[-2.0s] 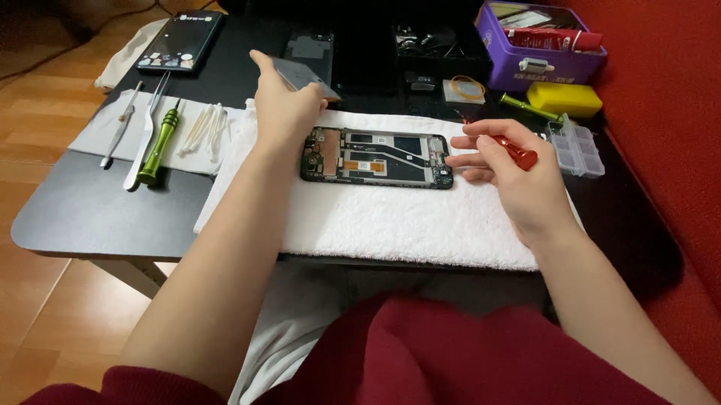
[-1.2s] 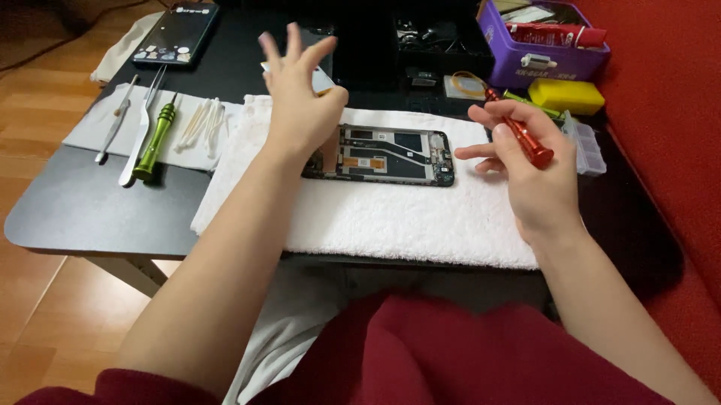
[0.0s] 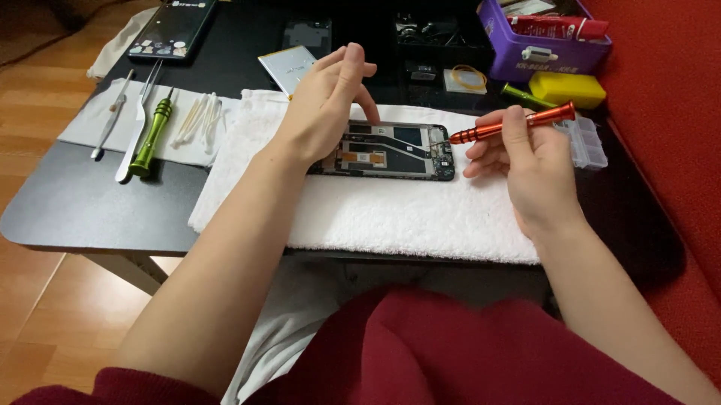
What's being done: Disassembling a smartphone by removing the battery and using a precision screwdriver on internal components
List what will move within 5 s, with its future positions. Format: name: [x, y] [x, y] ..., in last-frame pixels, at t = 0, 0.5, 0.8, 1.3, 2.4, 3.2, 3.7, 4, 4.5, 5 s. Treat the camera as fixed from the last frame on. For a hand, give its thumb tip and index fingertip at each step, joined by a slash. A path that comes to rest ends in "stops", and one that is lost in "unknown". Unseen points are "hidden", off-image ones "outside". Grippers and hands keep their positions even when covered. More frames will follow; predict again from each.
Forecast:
red precision screwdriver: [509, 124] [518, 124] [518, 124] stops
left hand: [354, 51]/[380, 127] [391, 58]/[402, 128] [427, 82]/[439, 153] [434, 79]/[443, 158] [421, 66]/[435, 165] [335, 38]/[411, 76] [245, 32]/[335, 39] [217, 32]/[306, 38] [206, 42]/[285, 30] [212, 44]/[286, 31]
right hand: [513, 107]/[478, 128] [525, 105]/[496, 128] [522, 105]/[496, 130] [492, 115]/[481, 134] [489, 118]/[465, 142] [497, 112]/[489, 128] [491, 113]/[486, 133] [497, 112]/[497, 120] [495, 111]/[492, 119] [494, 112]/[488, 126]

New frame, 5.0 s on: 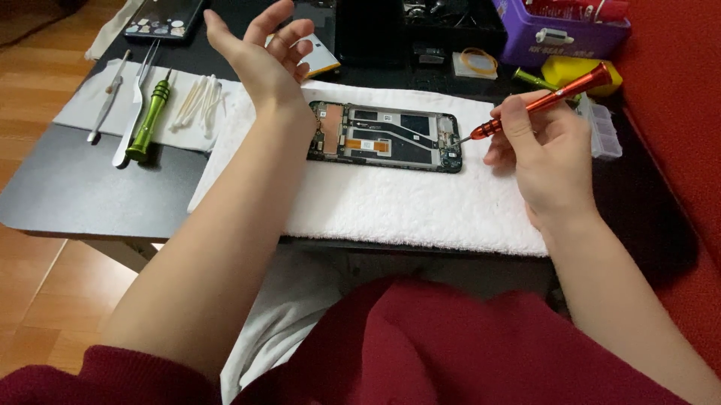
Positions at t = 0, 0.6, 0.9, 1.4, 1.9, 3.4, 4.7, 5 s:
red precision screwdriver: [536, 105] [534, 109] [534, 109] [536, 111] [535, 111] [404, 121] [382, 136] [374, 145]
left hand: [212, 20]/[290, 8] [232, 5]/[311, 10] [251, 7]/[323, 18] outside/[356, 23] [390, 32]/[396, 68] [310, 99]/[336, 93] [252, 106]/[296, 105] [268, 94]/[306, 113]
right hand: [509, 97]/[501, 112] [506, 98]/[489, 120] [506, 100]/[498, 117] [504, 103]/[496, 116] [488, 114]/[489, 119] [360, 108]/[360, 111] [353, 126]/[359, 115] [345, 142]/[344, 127]

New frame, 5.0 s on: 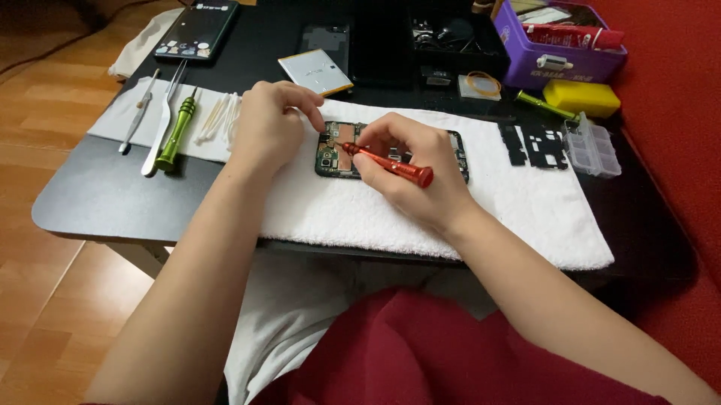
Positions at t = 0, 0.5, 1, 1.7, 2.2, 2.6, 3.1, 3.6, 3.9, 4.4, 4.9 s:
red precision screwdriver: [385, 162] [391, 166] [392, 160] [380, 175] [375, 178] [370, 182] [381, 179] [377, 179] [377, 177] [382, 175] [389, 165]
left hand: [287, 114]/[321, 131] [297, 117]/[327, 132] [304, 121]/[329, 133] [308, 119]/[329, 131] [309, 119]/[332, 133] [308, 117]/[331, 133] [309, 119]/[331, 132] [307, 122]/[332, 136] [299, 122]/[331, 133] [314, 126]/[334, 132] [326, 147]/[332, 136]
right hand: [358, 158]/[357, 145] [360, 162]/[359, 153] [364, 154]/[360, 151] [345, 159]/[333, 164] [341, 171]/[332, 176] [340, 172]/[333, 178] [347, 161]/[343, 173] [343, 163]/[339, 173] [340, 161]/[337, 170] [348, 155]/[337, 161] [355, 143]/[344, 152]

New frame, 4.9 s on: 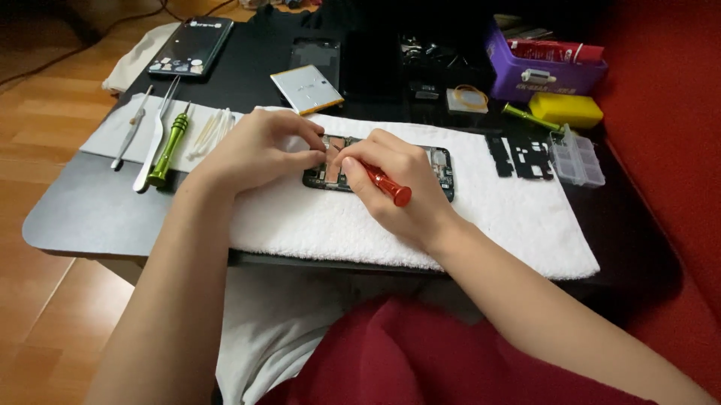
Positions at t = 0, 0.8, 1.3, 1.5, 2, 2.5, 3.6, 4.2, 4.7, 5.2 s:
red precision screwdriver: [379, 178] [377, 183] [378, 171] [380, 173] [413, 174] [390, 188] [392, 183] [393, 179] stops
small copper-backed camera module: [326, 146] hidden hidden hidden hidden [295, 132] stops
left hand: [317, 161]/[323, 150] [313, 134]/[317, 126] [302, 135]/[308, 127] [306, 136]/[307, 128] [300, 136]/[305, 128] [309, 133]/[321, 124] [330, 142]/[334, 132] [336, 152]/[334, 131] [332, 143]/[333, 130] [327, 140]/[336, 131]
right hand: [344, 157]/[334, 166] [349, 161]/[339, 166] [354, 148]/[343, 154] [347, 148]/[339, 154] [372, 139]/[367, 158] [345, 170]/[360, 183] [353, 164]/[363, 183] [357, 160]/[361, 178] stops

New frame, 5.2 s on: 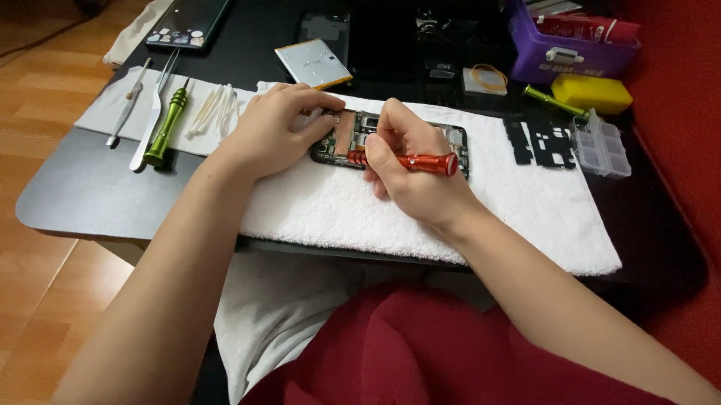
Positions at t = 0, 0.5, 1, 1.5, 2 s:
red precision screwdriver: [403, 161] [416, 147] [442, 132] [492, 114] [503, 146]
small copper-backed camera module: hidden [345, 176] [347, 173] [285, 123] [281, 100]
left hand: [333, 121]/[343, 110] [323, 111]/[337, 113] [343, 184]/[342, 169] [285, 109]/[281, 110] [279, 87]/[290, 98]
right hand: [368, 137]/[370, 156] [383, 118]/[397, 137] [406, 91]/[405, 108] [469, 83]/[442, 109] [475, 135]/[465, 126]

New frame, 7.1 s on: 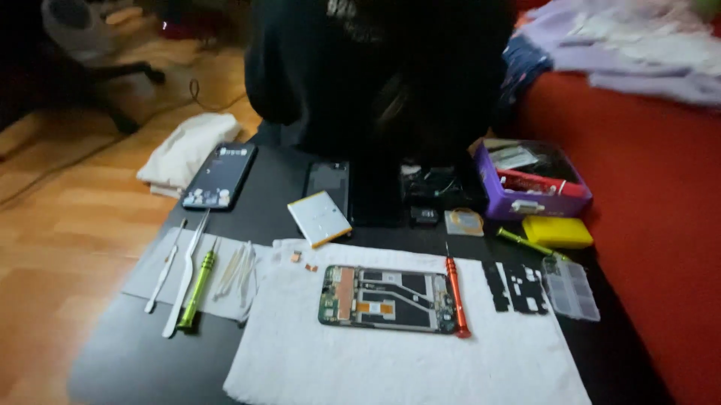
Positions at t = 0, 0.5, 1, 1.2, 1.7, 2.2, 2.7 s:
red precision screwdriver: [455, 292] [455, 292] [455, 292] [455, 292] [452, 295] [434, 245] [414, 299]

